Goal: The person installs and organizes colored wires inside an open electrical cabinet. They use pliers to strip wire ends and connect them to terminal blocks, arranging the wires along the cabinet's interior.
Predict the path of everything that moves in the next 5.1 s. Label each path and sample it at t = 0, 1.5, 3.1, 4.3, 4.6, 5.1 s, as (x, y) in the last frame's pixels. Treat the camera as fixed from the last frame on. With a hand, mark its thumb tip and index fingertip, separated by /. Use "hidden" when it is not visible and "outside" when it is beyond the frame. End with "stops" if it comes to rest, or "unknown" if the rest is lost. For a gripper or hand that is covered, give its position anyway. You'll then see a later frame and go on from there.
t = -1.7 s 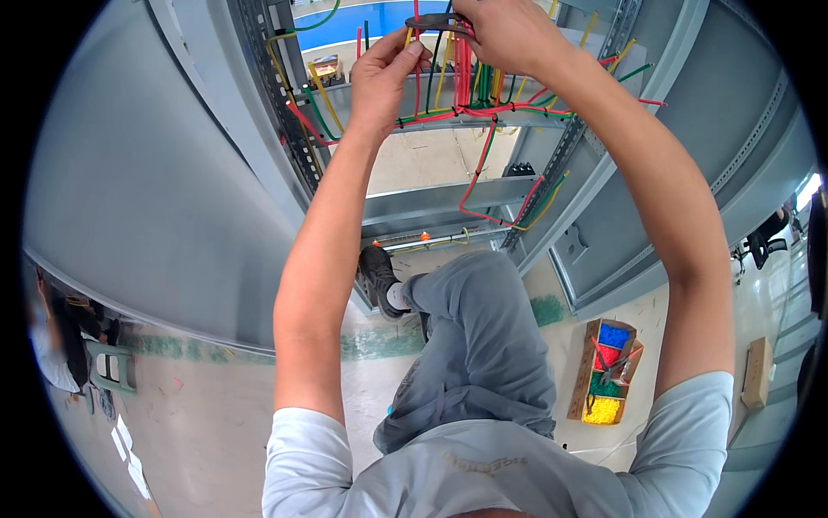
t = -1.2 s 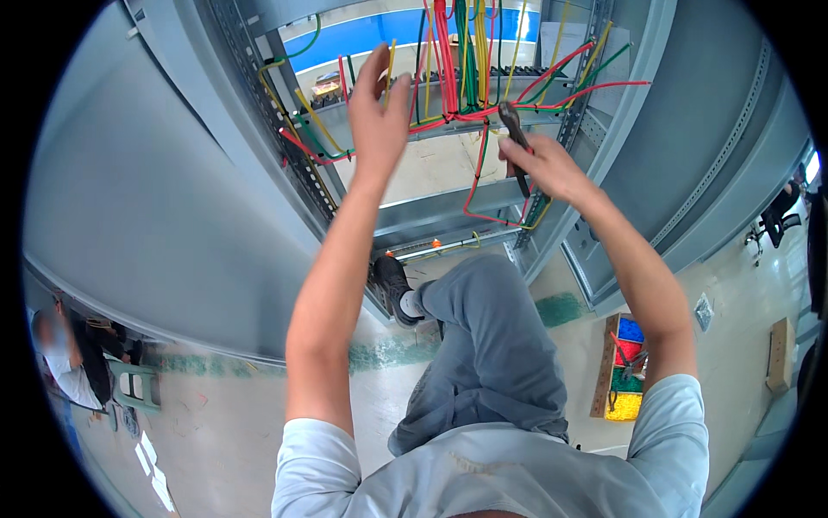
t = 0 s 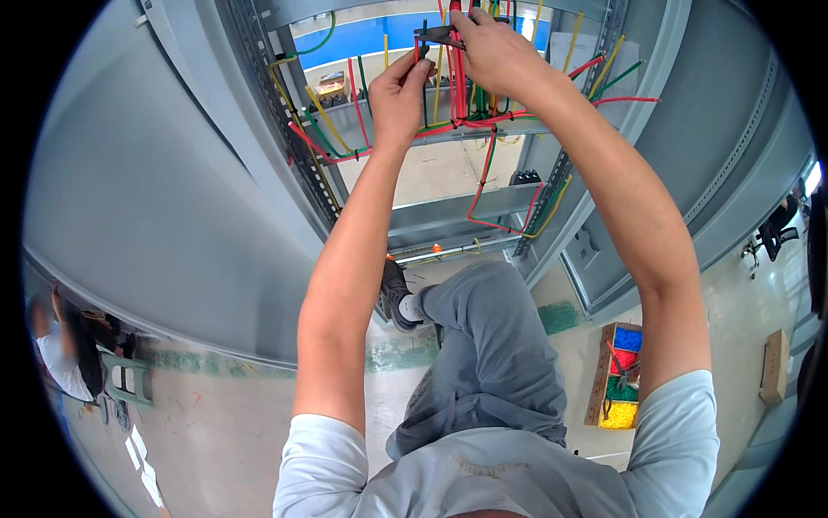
black-handled cutting pliers: (440, 35) (528, 140) (452, 34) (574, 133) (562, 287) (561, 185)
left hand: (425, 65)/(425, 52) (456, 79)/(425, 51) (439, 46)/(444, 43) (474, 83)/(458, 52) (482, 84)/(465, 49) (443, 39)/(448, 36)
right hand: (465, 45)/(462, 20) (520, 148)/(520, 160) (471, 43)/(467, 22) (536, 154)/(541, 156) (553, 290)/(545, 283) (560, 200)/(557, 191)

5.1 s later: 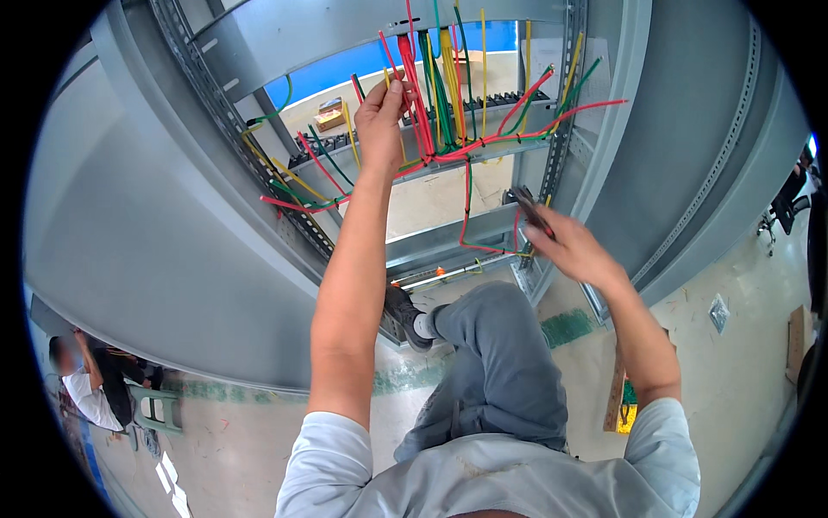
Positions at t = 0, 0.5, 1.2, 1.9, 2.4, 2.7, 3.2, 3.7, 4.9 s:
black-handled cutting pliers: (532, 212) (425, 56) (410, 64) (474, 25) (541, 271) (542, 271) (507, 170) (412, 52) (442, 54)
left hand: (393, 81)/(401, 75) (400, 82)/(411, 78) (401, 84)/(412, 77) (416, 105)/(396, 84) (425, 109)/(393, 88) (426, 92)/(407, 81) (435, 86)/(433, 81) (412, 81)/(429, 78) (422, 82)/(435, 77)
right hand: (530, 229)/(530, 218) (455, 67)/(448, 40) (441, 69)/(443, 57) (447, 45)/(459, 40) (531, 270)/(531, 285) (535, 274)/(533, 288) (506, 190)/(510, 188) (445, 66)/(446, 47) (471, 59)/(479, 57)

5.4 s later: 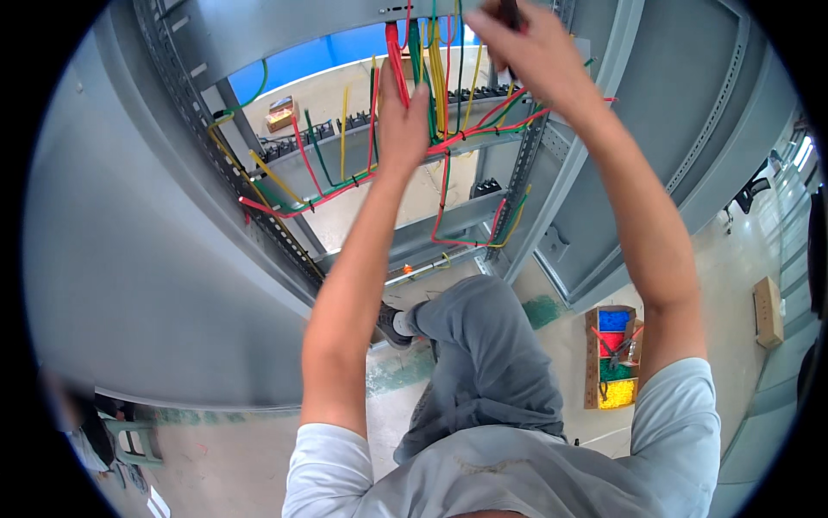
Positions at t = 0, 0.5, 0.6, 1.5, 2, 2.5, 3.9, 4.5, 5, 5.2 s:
black-handled cutting pliers: (508, 13) (511, 148) (488, 116) (442, 40) (455, 39) (554, 28) (478, 37) (462, 37) (467, 38) (468, 34)
left hand: (424, 83)/(404, 60) (432, 67)/(419, 67) (427, 66)/(419, 73) (432, 64)/(429, 69) (436, 66)/(431, 72) (439, 78)/(417, 54) (449, 54)/(456, 55) stops
right hand: (474, 27)/(483, 40) (505, 161)/(512, 164) (491, 130)/(497, 125) (468, 62)/(469, 54) (483, 53)/(480, 49) (500, 46)/(517, 56) (514, 53)/(512, 47) (494, 57)/(490, 51) (502, 48)/(498, 45) (495, 39)/(499, 33)

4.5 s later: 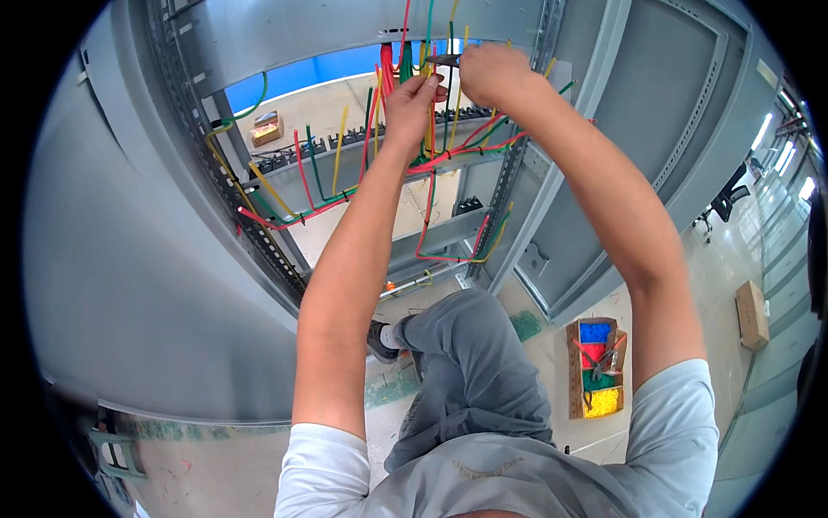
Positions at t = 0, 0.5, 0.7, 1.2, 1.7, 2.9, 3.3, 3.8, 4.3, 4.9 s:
black-handled cutting pliers: (446, 60) (451, 61) (453, 57) (534, 157) (453, 106) (447, 86) (472, 91) (506, 300) (454, 103) (455, 85)
left hand: (435, 78)/(442, 78) (435, 78)/(440, 78) (436, 78)/(441, 79) (451, 102)/(426, 80) (441, 79)/(451, 74) (418, 81)/(417, 70) (424, 91)/(409, 74) (451, 81)/(443, 72) (457, 83)/(458, 74) (449, 82)/(446, 72)
right hand: (476, 79)/(473, 73) (484, 71)/(480, 67) (478, 62)/(481, 57) (523, 168)/(526, 186) (450, 92)/(416, 120) (449, 66)/(425, 75) (448, 81)/(447, 112) (500, 296)/(482, 291) (452, 99)/(425, 98) (457, 77)/(431, 79)

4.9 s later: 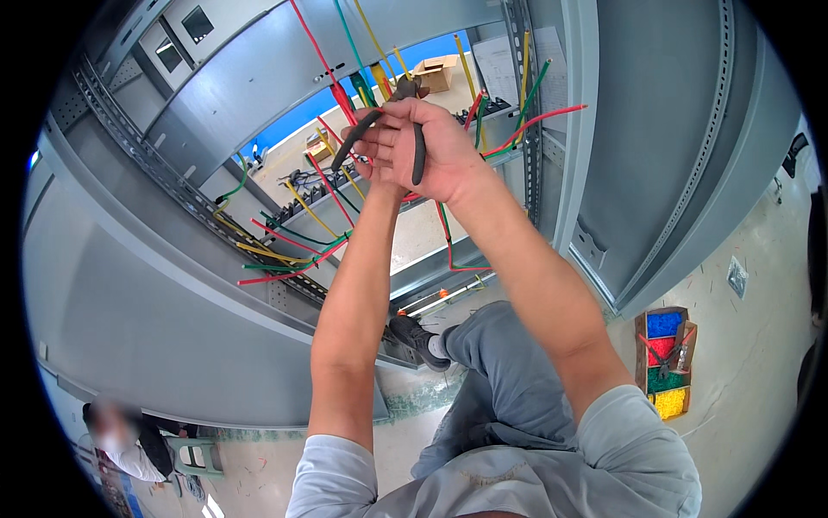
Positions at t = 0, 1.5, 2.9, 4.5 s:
black-handled cutting pliers: (395, 114) (549, 299) (442, 131) (449, 129)
left hand: (408, 101)/(411, 87) (442, 100)/(440, 98) (428, 106)/(435, 96) (431, 106)/(441, 99)
right hand: (392, 105)/(369, 117) (545, 304)/(525, 298) (455, 108)/(414, 140) (462, 103)/(427, 130)

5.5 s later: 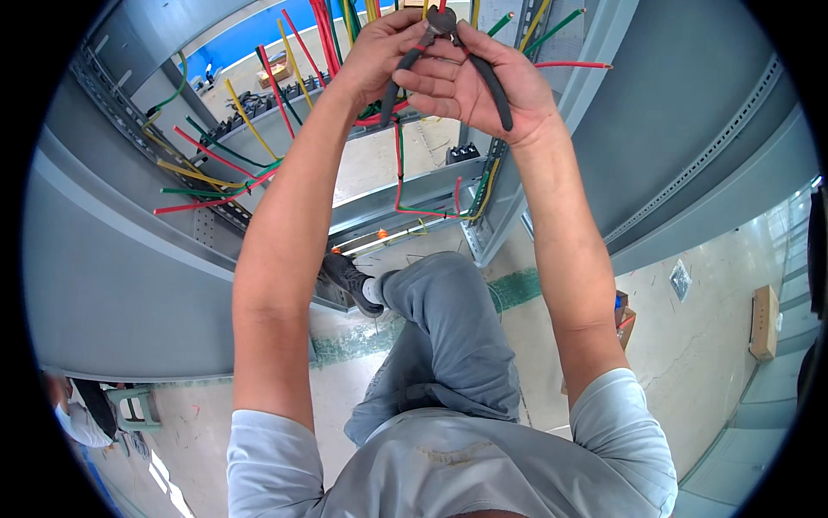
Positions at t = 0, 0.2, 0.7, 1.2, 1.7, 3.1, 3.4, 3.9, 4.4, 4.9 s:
black-handled cutting pliers: (444, 49) (445, 48) (446, 51) (446, 52) (444, 52) (484, 217) (537, 279) (457, 79) (460, 64) (474, 74)
left hand: (429, 22)/(440, 20) (430, 21)/(442, 18) (427, 24)/(438, 20) (438, 27)/(445, 18) (440, 26)/(449, 19) (434, 50)/(419, 23) (470, 57)/(472, 42) (454, 39)/(460, 35) (447, 41)/(464, 37) (470, 49)/(480, 47)
right hand: (469, 27)/(412, 38) (473, 24)/(419, 40) (473, 25)/(421, 39) (467, 24)/(419, 42) (470, 23)/(424, 33) (454, 238)/(448, 247) (537, 266)/(513, 280) (462, 70)/(401, 85) (476, 42)/(412, 65) (480, 69)/(440, 66)

